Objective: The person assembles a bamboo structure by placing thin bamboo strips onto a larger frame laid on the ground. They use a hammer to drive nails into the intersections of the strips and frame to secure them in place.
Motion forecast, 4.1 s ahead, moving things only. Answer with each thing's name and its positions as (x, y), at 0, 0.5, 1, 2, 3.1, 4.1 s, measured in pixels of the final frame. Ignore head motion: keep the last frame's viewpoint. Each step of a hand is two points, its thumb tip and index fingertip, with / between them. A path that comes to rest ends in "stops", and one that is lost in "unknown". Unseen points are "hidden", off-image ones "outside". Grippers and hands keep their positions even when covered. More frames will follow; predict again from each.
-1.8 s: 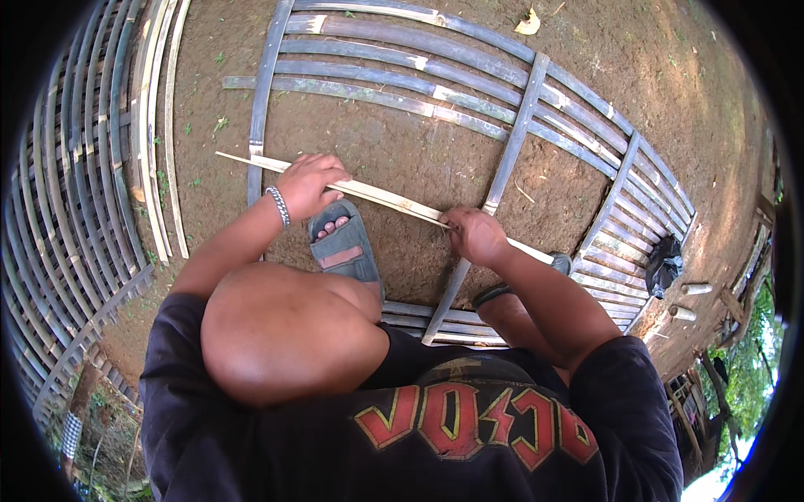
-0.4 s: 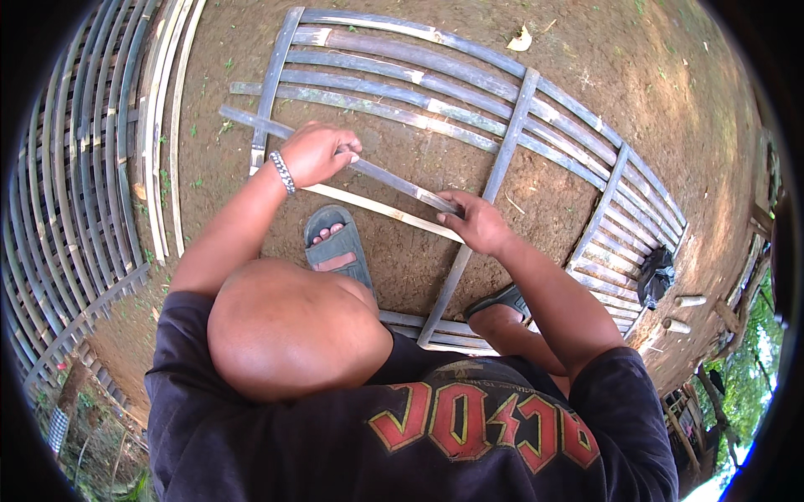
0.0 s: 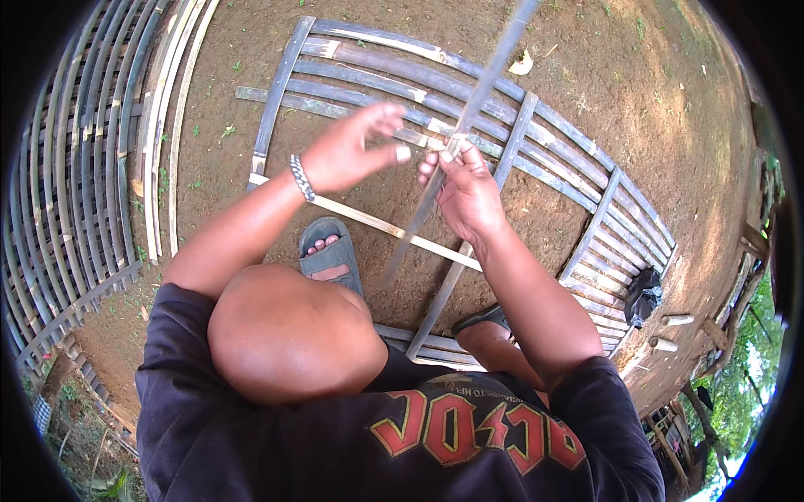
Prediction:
thin gray bamboo strip: (456, 138) (445, 192) (422, 188) (389, 163) (350, 143) (345, 133)
left hand: (401, 154)/(403, 115) (374, 205)/(366, 196) (372, 187)/(379, 167) (267, 134)/(240, 121) (240, 117)/(218, 120) (249, 118)/(238, 107)
right hand: (441, 154)/(441, 142) (491, 224)/(502, 194) (533, 241)/(533, 228) (461, 199)/(469, 193) (441, 177)/(444, 170) (454, 176)/(458, 167)

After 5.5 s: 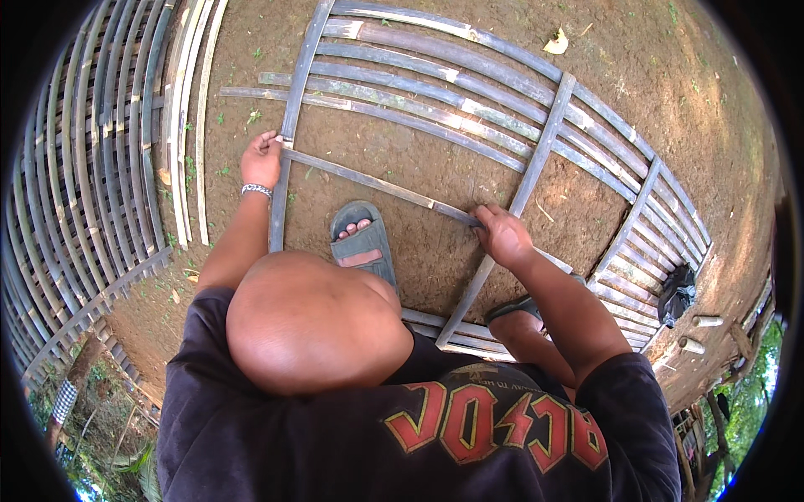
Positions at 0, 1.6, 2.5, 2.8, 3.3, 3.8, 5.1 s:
thin gray bamboo strip: (425, 201) (449, 162) (419, 157) (417, 156) (382, 142) (365, 135) (366, 130)
left hand: (279, 138)/(275, 134) (273, 127)/(265, 121) (273, 120)/(264, 114) (280, 125)/(270, 119) (273, 111)/(252, 115) (264, 113)/(248, 114) (274, 114)/(272, 107)
right hand: (482, 231)/(476, 216) (478, 178)/(472, 165) (563, 230)/(574, 206) (567, 226)/(579, 220) (528, 208)/(549, 201) (475, 197)/(514, 183) (510, 183)/(509, 169)

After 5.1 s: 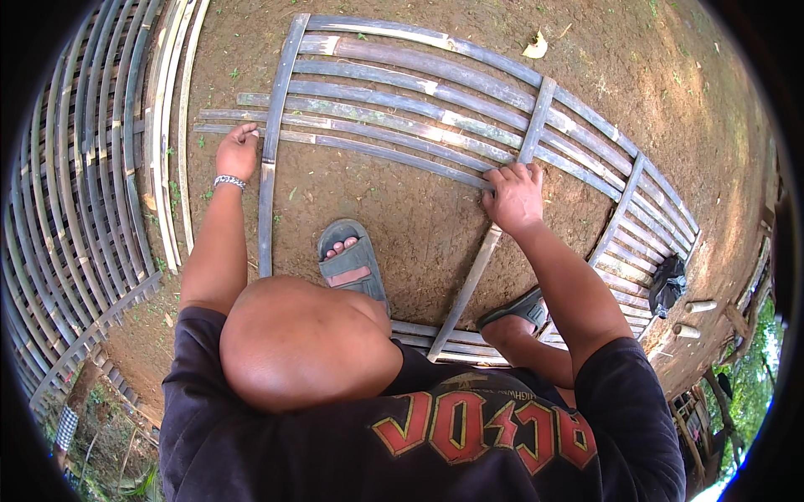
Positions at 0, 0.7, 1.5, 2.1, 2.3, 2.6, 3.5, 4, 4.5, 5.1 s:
thin gray bamboo strip: (356, 128) (356, 128) (384, 132) (381, 126) stops
thin gray bamboo strip: (347, 144) (350, 144) (363, 150) stops
left hand: (254, 134)/(252, 126) (259, 125)/(257, 109) (355, 160)/(364, 133) (338, 148)/(340, 124) (338, 148)/(342, 122) (338, 149)/(342, 124) (355, 173)/(350, 128) (355, 181)/(347, 132) (353, 178)/(345, 129) (377, 149)/(379, 94)
right hand: (494, 190)/(492, 177) (506, 172)/(495, 164) (499, 199)/(523, 190) (494, 195)/(516, 182) (494, 196)/(517, 183) (495, 194)/(516, 183) (498, 200)/(528, 178) (489, 220)/(513, 185) (492, 225)/(513, 185) (464, 218)/(469, 194)

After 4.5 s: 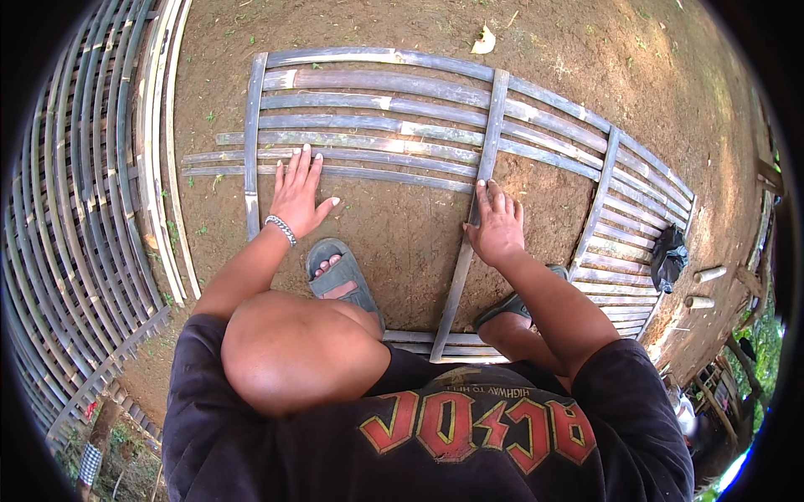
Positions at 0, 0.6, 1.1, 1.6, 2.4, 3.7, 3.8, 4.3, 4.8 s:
left hand: (331, 200)/(316, 155) (345, 170)/(339, 118) (492, 126)/(492, 82) (495, 126)/(497, 89) unknown
right hand: (469, 225)/(484, 183) (439, 222)/(441, 198) (420, 222)/(425, 198) (426, 219)/(429, 195) (465, 173)/(481, 169) (476, 185)/(494, 172) (486, 193)/(506, 179) (593, 357)/(604, 348) (603, 300)/(609, 293)

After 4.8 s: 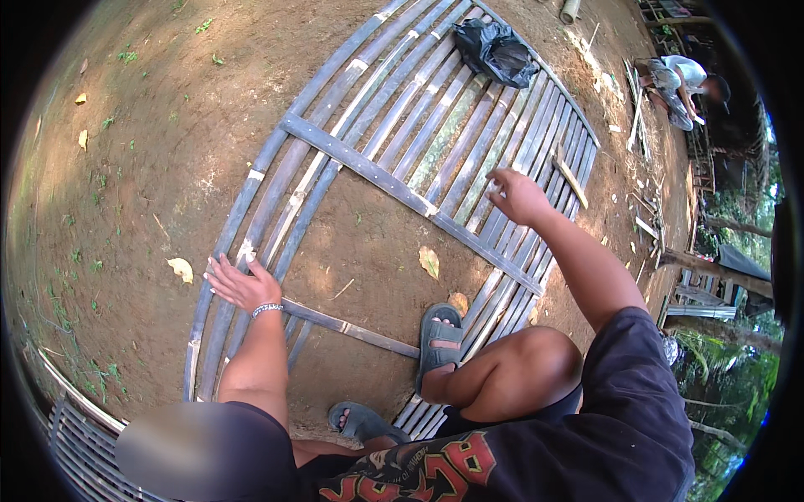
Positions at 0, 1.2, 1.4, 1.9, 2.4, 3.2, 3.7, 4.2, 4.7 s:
black plastic bag: (495, 53) (495, 53) (495, 53) (495, 53) (495, 53) (495, 53) (399, 131) (410, 117) (421, 111)
wooden-handled hatchet hammer: (569, 177) (569, 177) (569, 177) (569, 177) (560, 179) (420, 167) (436, 146) (425, 128) (429, 115)
left hand: (247, 258)/(218, 255) (278, 338)/(247, 335) (327, 339)/(291, 327) (213, 359)/(180, 358) (254, 352)/(224, 340) (416, 243)/(409, 216) (420, 325)/(406, 302) (389, 346)/(375, 329) (297, 325)/(289, 319)
right hand: (491, 192)/(491, 175) (471, 229)/(477, 203) (496, 209)/(504, 192) (554, 179)/(558, 169) (555, 176)/(556, 168) (418, 171)/(410, 165) (408, 138)/(397, 129) (413, 125)/(407, 119) (422, 120)/(421, 112)

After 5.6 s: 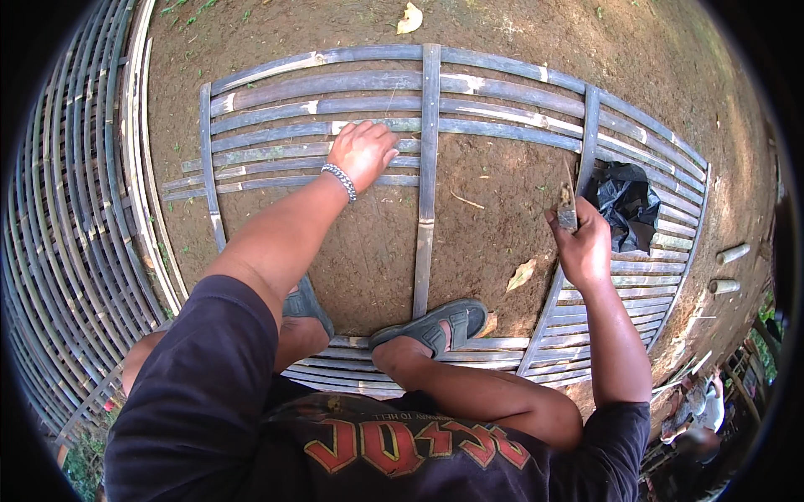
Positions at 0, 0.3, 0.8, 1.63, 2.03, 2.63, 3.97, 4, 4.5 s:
wooden-handled hatchet hammer: (569, 232) (545, 217) (469, 219) (504, 220) (488, 234) (451, 157) (464, 202) stops
small metal nail: hidden hidden (440, 199) (427, 176) (437, 161) hidden (432, 148) stops
left hand: (392, 152)/(392, 142) (392, 152)/(391, 141) (437, 207)/(439, 189) (429, 179)/(427, 177) (432, 162)/(431, 158) (406, 177)/(406, 172) (429, 149)/(429, 148) stops
right hand: (550, 214)/(562, 216) (514, 198)/(524, 198) (439, 199)/(444, 197) (486, 207)/(495, 181) (467, 251)/(474, 242) (433, 162)/(445, 150) (448, 220)/(462, 197) (450, 223)/(465, 197) (458, 234)/(471, 201)

